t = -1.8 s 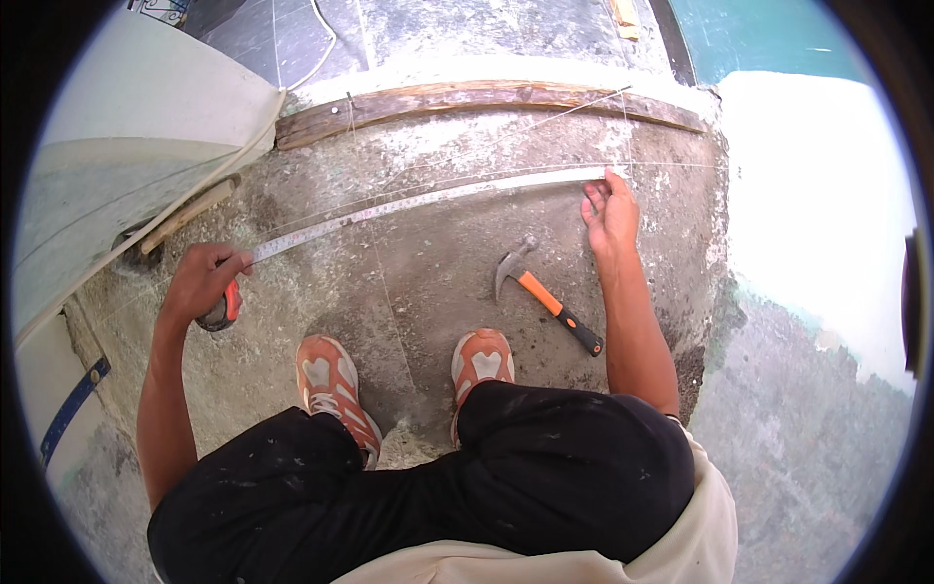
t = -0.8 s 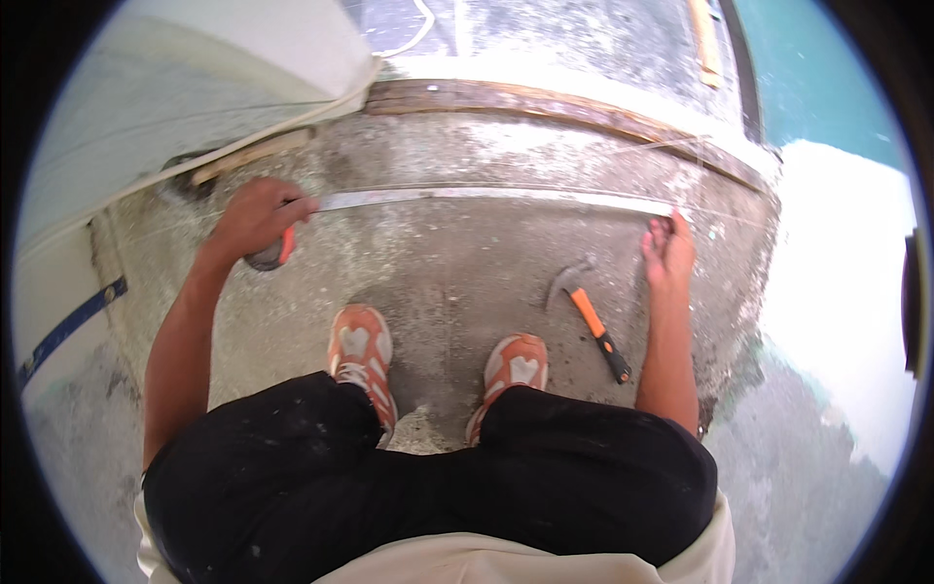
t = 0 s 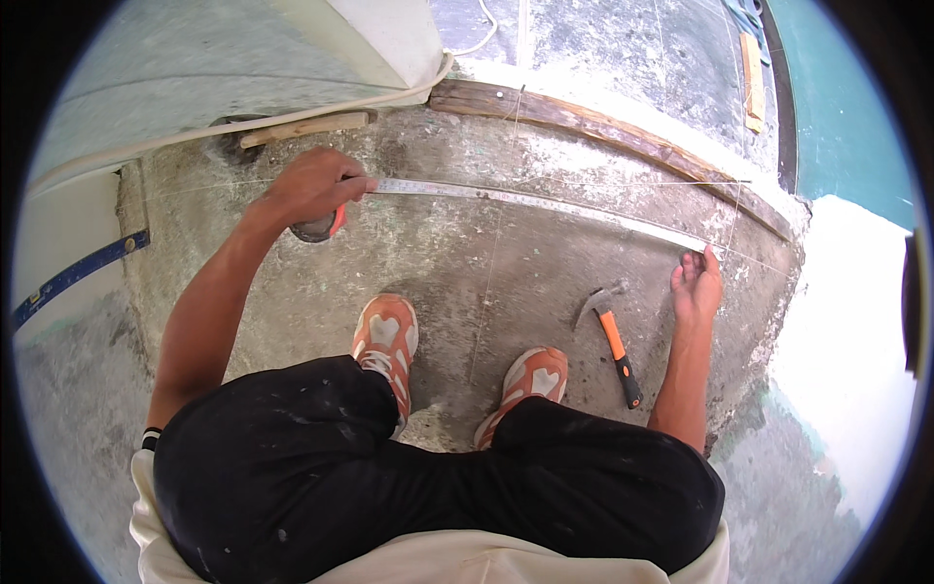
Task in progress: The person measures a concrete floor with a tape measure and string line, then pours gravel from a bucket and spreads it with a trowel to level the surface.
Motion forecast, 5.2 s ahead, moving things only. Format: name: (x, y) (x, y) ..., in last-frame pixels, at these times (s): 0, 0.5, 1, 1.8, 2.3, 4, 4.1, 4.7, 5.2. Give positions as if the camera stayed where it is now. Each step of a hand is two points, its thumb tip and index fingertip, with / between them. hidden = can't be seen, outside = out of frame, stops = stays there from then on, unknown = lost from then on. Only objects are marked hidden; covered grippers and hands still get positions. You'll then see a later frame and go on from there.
red and black tape measure: (320, 225) (316, 227) (317, 223) (321, 226) (319, 225) (303, 387) (302, 390) (301, 394) (288, 388)
left hand: (372, 185)/(352, 195) (367, 187)/(345, 196) (365, 184)/(345, 194) (369, 188)/(349, 194) (369, 187)/(348, 195) (318, 361)/(317, 372) (315, 360)/(315, 372) (298, 355)/(303, 368) (289, 352)/(292, 366)
right hand: (710, 248)/(704, 249) (705, 246)/(699, 248) (706, 247)/(701, 247) (708, 249)/(702, 249) (708, 246)/(701, 248) (591, 191)/(593, 193) (591, 161)/(596, 164) (546, 76)/(560, 72) (553, 83)/(572, 81)

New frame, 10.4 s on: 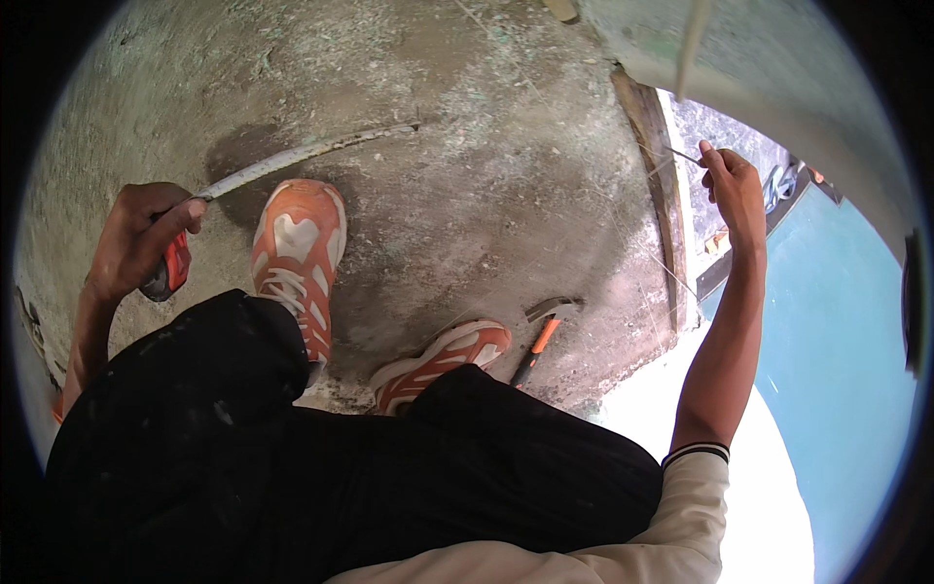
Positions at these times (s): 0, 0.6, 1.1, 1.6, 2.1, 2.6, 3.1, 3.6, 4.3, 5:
red and black tape measure: (168, 269) (292, 293) (344, 276) (299, 120) (358, 65) (392, 60) (355, 54) (406, 62) (395, 61) (377, 62)
left hand: (196, 207)/(185, 228) (401, 298)/(369, 298) (447, 288)/(419, 266) (370, 87)/(343, 88) (458, 56)/(411, 49) (500, 62)/(451, 48) (480, 69)/(446, 53) (503, 66)/(460, 52) (512, 71)/(465, 53) (516, 82)/(470, 62)
right hand: (703, 148)/(704, 171) (550, 354)/(538, 333) (585, 320)/(572, 321) (629, 314)/(623, 313) (634, 304)/(628, 299) stops

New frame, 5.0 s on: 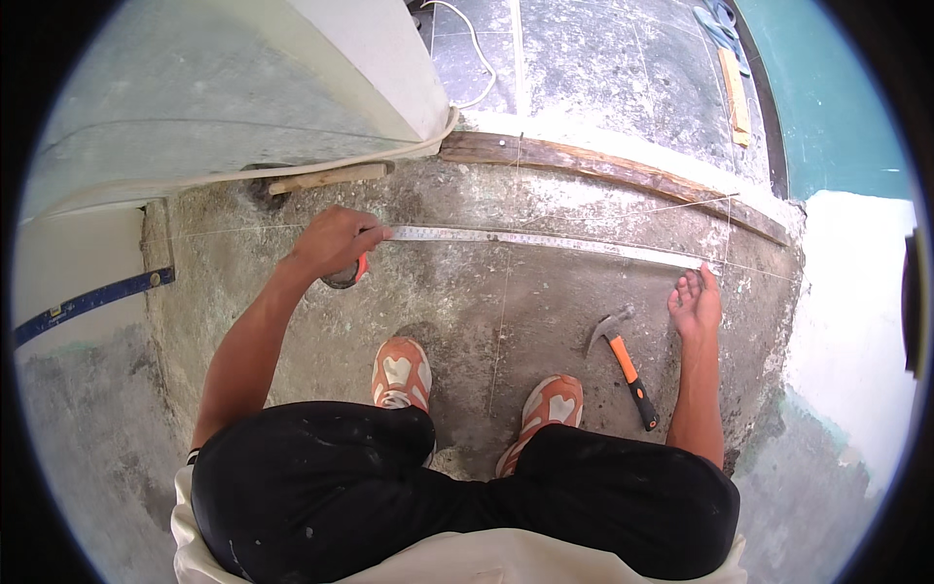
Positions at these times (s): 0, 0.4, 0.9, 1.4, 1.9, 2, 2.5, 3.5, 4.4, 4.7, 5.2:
red and black tape measure: (347, 273) (351, 272) (347, 275) (358, 338) (303, 326) stops
left hand: (388, 233)/(371, 242) (391, 233)/(373, 243) (385, 241)/(369, 248) (395, 326)/(381, 298) (326, 322)/(290, 279) (324, 319)/(288, 276) (311, 368)/(312, 358) outside outside outside outside
right hand: (705, 265)/(696, 269) (708, 263)/(697, 268) (704, 267)/(694, 272) (524, 352)/(519, 342) (568, 299)/(567, 291) (567, 300)/(567, 295) (611, 341)/(613, 339) (817, 103)/(810, 121) (619, 11)/(620, 27) (661, 22)/(666, 40) unknown

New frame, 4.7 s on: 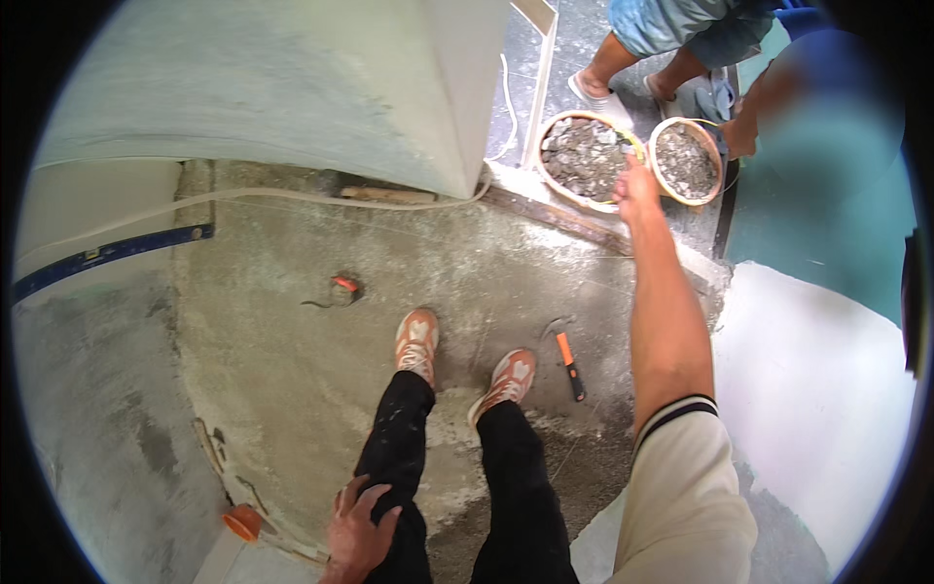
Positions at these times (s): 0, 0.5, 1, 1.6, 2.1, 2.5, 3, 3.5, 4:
orange bucket with yellow handle: (590, 158) (816, 477) outside outside outside outside outside outside (463, 576)
left hand: (393, 514)/(381, 489) (347, 499)/(341, 478) (206, 437)/(206, 424) (405, 502)/(397, 484) (419, 557)/(411, 538) (440, 578)/(433, 567) (449, 571)/(440, 561) (477, 561)/(465, 556) (512, 517)/(497, 498)
right hand: (628, 145)/(625, 159) (699, 376)/(671, 387) outside outside outside outside outside outside (436, 564)/(429, 560)

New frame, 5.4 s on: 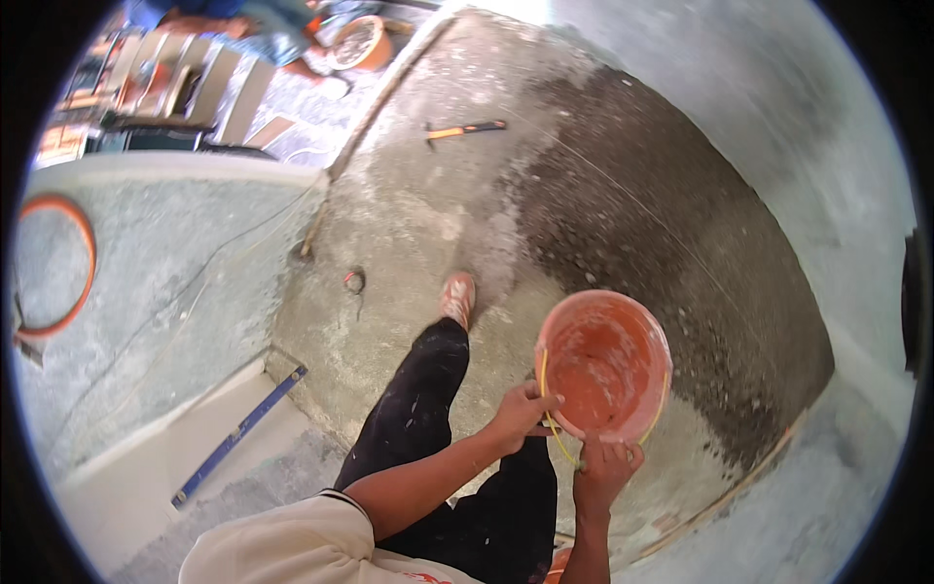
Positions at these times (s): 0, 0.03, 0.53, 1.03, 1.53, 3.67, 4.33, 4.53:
orange bucket with yellow handle: (603, 368) (588, 360) (327, 112) (323, 109) (339, 109) stops
orange bucket with teal handle grip: (360, 44) (360, 44) (360, 44) (360, 44) (360, 44) (384, 21) (546, 252) (529, 275)
left hand: (551, 391)/(548, 393) (541, 385)/(537, 386) (321, 140)/(321, 139) (313, 116)/(318, 116) (311, 201)/(323, 210) (124, 151)/(118, 148) (202, 120)/(195, 120) (243, 137)/(237, 130)
right hand: (584, 445)/(586, 433) (578, 442)/(580, 428) (427, 459)/(459, 460) (411, 429)/(447, 439) (397, 206)/(424, 205) outside (531, 251)/(520, 270) (526, 285)/(514, 299)

